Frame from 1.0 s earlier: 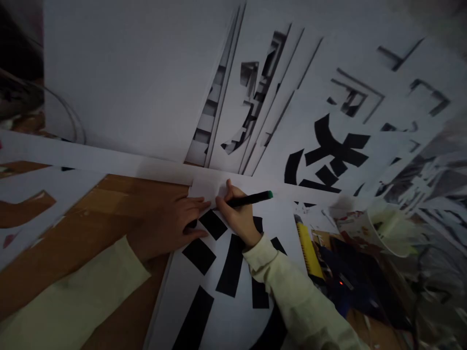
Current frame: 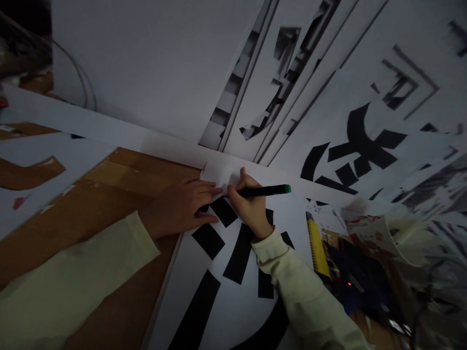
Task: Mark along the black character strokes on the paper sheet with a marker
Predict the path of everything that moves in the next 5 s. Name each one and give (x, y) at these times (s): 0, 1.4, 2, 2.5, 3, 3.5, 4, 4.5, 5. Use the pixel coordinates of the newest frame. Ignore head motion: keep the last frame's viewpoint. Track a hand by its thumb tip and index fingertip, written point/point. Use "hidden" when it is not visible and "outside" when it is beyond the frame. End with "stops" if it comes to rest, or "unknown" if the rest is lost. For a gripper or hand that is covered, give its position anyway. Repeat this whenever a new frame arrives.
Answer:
black marker with green end: (259, 192) (261, 192) (262, 192) (262, 192) (262, 191) (264, 197) (268, 199) (268, 199) (271, 201)
right hand: (230, 185)/(240, 196) (232, 190)/(244, 198) (234, 192)/(244, 200) (233, 192)/(243, 199) (234, 193)/(244, 201) (235, 195)/(245, 204) (236, 196)/(248, 205) (237, 198)/(249, 207) (239, 202)/(250, 210)

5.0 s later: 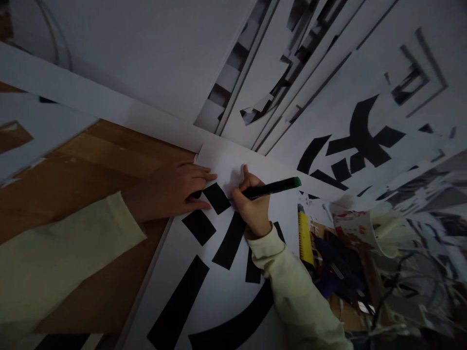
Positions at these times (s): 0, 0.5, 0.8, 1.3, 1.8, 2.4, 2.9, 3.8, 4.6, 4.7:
black marker with green end: (267, 190) (264, 190) (267, 190) (268, 190) (269, 189) (289, 198) (299, 205) (302, 204) (276, 195) (273, 193)
black marker cap: (195, 195) (195, 195) (195, 195) (194, 195) (194, 195) (191, 179) (198, 205) hidden (196, 191) (196, 192)
white paper sheet with black character 沙: (232, 278) (232, 278) (232, 278) (232, 278) (232, 278) (232, 278) (232, 278) (241, 263) (232, 277) (232, 277)
left hand: (211, 208)/(204, 195) (211, 207)/(201, 199) (210, 208)/(203, 196) (209, 206)/(207, 193) (209, 206)/(204, 195) (211, 189)/(192, 187) (209, 195)/(208, 201) (225, 255)/(219, 264) (211, 204)/(205, 191) (211, 202)/(206, 189)
right hand: (234, 189)/(245, 197) (233, 182)/(243, 192) (234, 186)/(244, 196) (236, 189)/(246, 198) (237, 191)/(249, 200) (262, 179)/(265, 195) (299, 174)/(288, 180) (297, 172)/(289, 180) (248, 171)/(258, 188) (244, 170)/(254, 189)

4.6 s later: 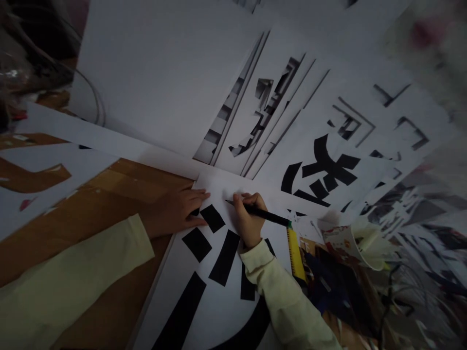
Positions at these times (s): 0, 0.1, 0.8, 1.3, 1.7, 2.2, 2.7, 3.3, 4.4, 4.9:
black marker with green end: (260, 213) (257, 211) (233, 213) (232, 212) (232, 212) (234, 212) (234, 212) (236, 212) (241, 210) (232, 211)
left hand: (207, 223)/(202, 212) (207, 221)/(203, 210) (203, 227)/(196, 212) (203, 227)/(199, 210) (203, 228)/(199, 211) (203, 228)/(198, 211) (203, 226)/(201, 210) (203, 227)/(200, 211) (204, 226)/(196, 213) (198, 233)/(192, 213)
right hand: (236, 193)/(245, 207) (233, 193)/(242, 208) (208, 203)/(218, 215) (206, 204)/(216, 215) (206, 204)/(215, 215) (208, 203)/(217, 215) (209, 202)/(219, 214) (212, 200)/(221, 213) (219, 196)/(226, 211) (209, 202)/(216, 214)

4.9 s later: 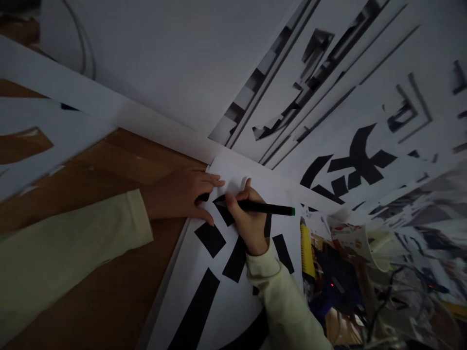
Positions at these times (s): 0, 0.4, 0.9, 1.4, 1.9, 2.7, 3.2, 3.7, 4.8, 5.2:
black marker with green end: (256, 207) (255, 206) (256, 207) (258, 208) (260, 208) (264, 209) (265, 209) (265, 208) (283, 216) (283, 245)
right hand: (228, 194)/(236, 208) (225, 194)/(234, 208) (227, 195)/(236, 209) (229, 196)/(240, 211) (231, 199)/(242, 213) (234, 204)/(246, 215) (236, 206)/(249, 217) (236, 209)/(250, 220) (261, 194)/(263, 211) (262, 216)/(269, 230)

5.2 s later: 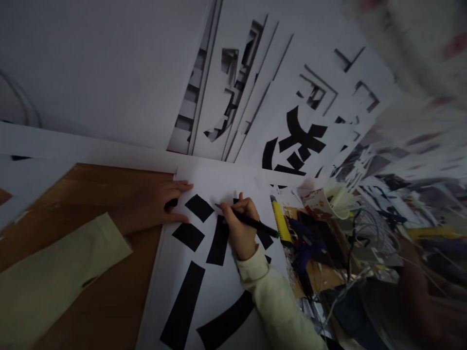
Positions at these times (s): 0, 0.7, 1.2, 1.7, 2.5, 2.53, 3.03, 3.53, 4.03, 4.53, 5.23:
black marker with green end: (248, 221) (247, 215) (246, 216) (242, 218) (257, 215) (259, 215) (269, 217) (266, 218) (259, 218) (225, 207) (221, 208)
black marker cap: (171, 203) (172, 204) (173, 203) (173, 204) (171, 203) (171, 204) (170, 203) (168, 209) (166, 213) stops
left hand: (190, 221)/(187, 202) (189, 220)/(182, 205) (188, 220)/(181, 207) (189, 220)/(188, 204) (189, 210)/(182, 207) (189, 209)/(182, 207) (189, 229)/(179, 213) (182, 243)/(168, 222) (181, 247)/(166, 227) (179, 241)/(167, 223) (177, 243)/(168, 223)
right hand: (227, 203)/(236, 212) (227, 203)/(236, 217) (224, 205)/(233, 218) (219, 209)/(228, 222) (238, 200)/(244, 217) (240, 200)/(245, 217) (253, 197)/(256, 214) (252, 196)/(255, 212) (240, 201)/(246, 217) (199, 204)/(210, 215) (195, 205)/(207, 216)

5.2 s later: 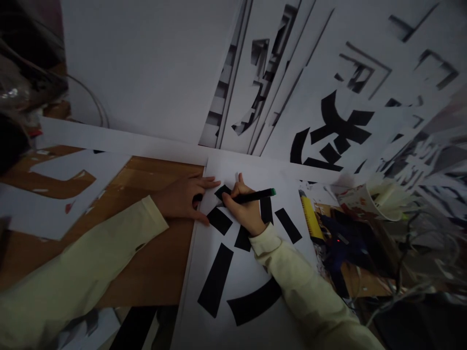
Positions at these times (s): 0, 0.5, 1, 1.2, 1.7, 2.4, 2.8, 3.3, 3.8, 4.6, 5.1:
left hand: (208, 227)/(199, 209) (208, 226)/(196, 210) (208, 226)/(201, 210) (207, 226)/(200, 209) (207, 226)/(199, 210) (209, 226)/(203, 209) (208, 226)/(208, 207) stops
right hand: (225, 194)/(236, 204) (224, 195)/(235, 205) (227, 197)/(238, 206) (229, 198)/(239, 206) (226, 197)/(239, 205) (230, 200)/(243, 204) (231, 199)/(243, 204) (231, 201)/(244, 206) stops

